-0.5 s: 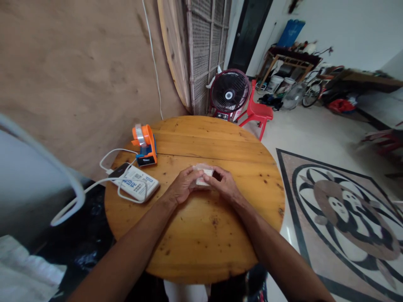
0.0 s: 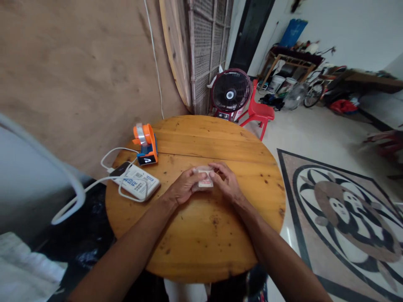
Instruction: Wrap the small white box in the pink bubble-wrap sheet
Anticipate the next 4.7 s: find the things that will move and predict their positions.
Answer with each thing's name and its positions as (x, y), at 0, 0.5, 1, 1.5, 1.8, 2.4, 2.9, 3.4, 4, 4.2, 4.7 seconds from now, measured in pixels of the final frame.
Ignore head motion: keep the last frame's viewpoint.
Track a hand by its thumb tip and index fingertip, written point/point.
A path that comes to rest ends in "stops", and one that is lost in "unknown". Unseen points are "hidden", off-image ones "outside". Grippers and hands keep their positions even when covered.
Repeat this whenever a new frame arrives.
small white box with red logo: (205, 180) (208, 186) (209, 189) (208, 185) (207, 183) (205, 183) (205, 183) (204, 183) (204, 179) stops
pink bubble-wrap sheet: (204, 178) (207, 183) (209, 185) (207, 184) (207, 182) (205, 183) (205, 183) (204, 183) (204, 179) stops
left hand: (208, 175)/(211, 170) (212, 182)/(214, 174) (213, 186)/(216, 174) (212, 181)/(212, 175) (208, 175)/(209, 172) (206, 171)/(210, 173) (206, 171)/(210, 172) (205, 170)/(208, 173) (201, 167)/(205, 166) stops
right hand: (210, 174)/(207, 168) (212, 174)/(211, 170) (217, 171)/(214, 172) (214, 174)/(212, 176) (213, 175)/(209, 177) (211, 179)/(205, 177) (211, 179)/(205, 178) (210, 179)/(205, 180) (213, 181)/(217, 159) (205, 186)/(209, 162) (204, 186)/(208, 163)

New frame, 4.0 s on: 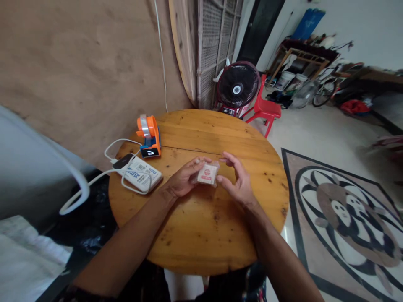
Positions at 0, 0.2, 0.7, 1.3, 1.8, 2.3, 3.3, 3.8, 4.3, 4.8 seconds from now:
left hand: (205, 162)/(209, 161) (205, 162)/(209, 161) (205, 161)/(209, 160) (204, 176)/(206, 154) (210, 179)/(212, 157) (210, 167)/(209, 161) (203, 161)/(202, 156) (201, 161)/(199, 160) (197, 162)/(198, 160) (194, 161)/(196, 158)
right hand: (217, 177)/(222, 155) (209, 181)/(214, 157) (207, 182)/(212, 159) (213, 184)/(217, 157) (212, 180)/(215, 158) (215, 183)/(216, 158) (231, 163)/(229, 153) (230, 162)/(227, 160) stops

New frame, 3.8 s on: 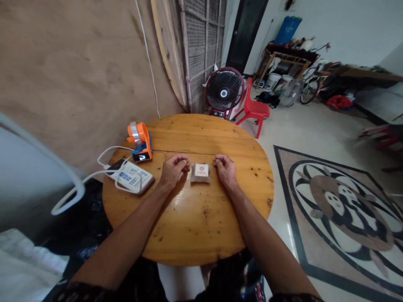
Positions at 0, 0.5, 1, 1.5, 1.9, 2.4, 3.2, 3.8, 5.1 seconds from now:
left hand: (189, 160)/(188, 159) (186, 161)/(187, 160) (183, 161)/(185, 159) (183, 162)/(186, 160) (193, 167)/(194, 159) (197, 178)/(202, 162) (199, 179)/(205, 163) (198, 178)/(204, 163) (198, 179)/(201, 160)
right hand: (217, 160)/(215, 158) (217, 162)/(214, 159) (219, 161)/(215, 159) (218, 161)/(215, 159) (216, 160)/(214, 159) (203, 170)/(203, 166) (205, 164)/(203, 166) (203, 167)/(200, 168) (200, 170)/(200, 168)

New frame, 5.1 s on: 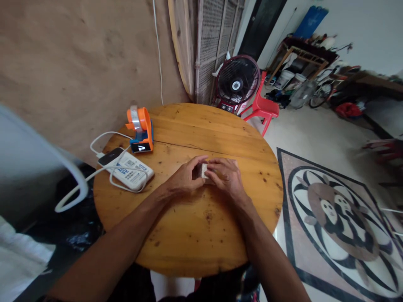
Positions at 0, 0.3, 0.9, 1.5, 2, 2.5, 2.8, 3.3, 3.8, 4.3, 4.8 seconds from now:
small white box with red logo: (207, 172) (209, 174) (211, 176) (213, 184) (215, 183) (214, 190) (210, 200) (207, 180) stops
pink bubble-wrap sheet: (207, 174) (209, 175) (211, 176) (213, 178) (217, 176) (218, 179) (214, 185) (207, 171) (209, 173) (212, 173) (213, 168)
left hand: (204, 180)/(209, 159) (205, 182)/(211, 160) (209, 178)/(212, 165) (210, 188)/(214, 159) (208, 191)/(218, 159) (212, 185)/(218, 168) (213, 180)/(219, 179) (204, 171)/(207, 157) (205, 177)/(212, 157) (203, 167)/(204, 155) (198, 160)/(199, 150)
right hand: (208, 171)/(207, 169) (211, 166)/(209, 168) (214, 164)/(212, 168) (226, 159)/(221, 162) (237, 155)/(229, 159) (242, 153)/(238, 159) (243, 152)/(239, 157) (235, 156)/(234, 158) (208, 169)/(213, 160) (227, 159)/(228, 162) (236, 156)/(235, 161)

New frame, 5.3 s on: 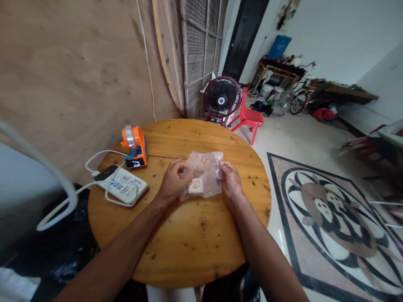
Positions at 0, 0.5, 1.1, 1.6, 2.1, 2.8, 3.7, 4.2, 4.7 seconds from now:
pink bubble-wrap sheet: (203, 174) (199, 175) (204, 179) (202, 178) (201, 173) (196, 174) (198, 180) (197, 189) (197, 189)
right hand: (220, 162)/(221, 166) (227, 161)/(231, 167) (224, 160)/(226, 166) (224, 161)/(226, 165) (225, 161)/(226, 164) (219, 204)/(201, 187) (210, 175)/(209, 162) (208, 174)/(206, 164) (207, 173)/(207, 163)

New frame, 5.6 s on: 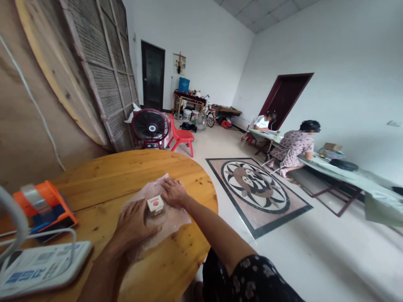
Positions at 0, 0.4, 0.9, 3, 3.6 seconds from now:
small white box with red logo: (156, 206) (156, 206) (156, 206) (190, 186) (189, 186)
right hand: (159, 194)/(160, 183) (159, 195)/(161, 184) (162, 191)/(161, 184) (190, 190)/(186, 181) (163, 206)/(155, 210)

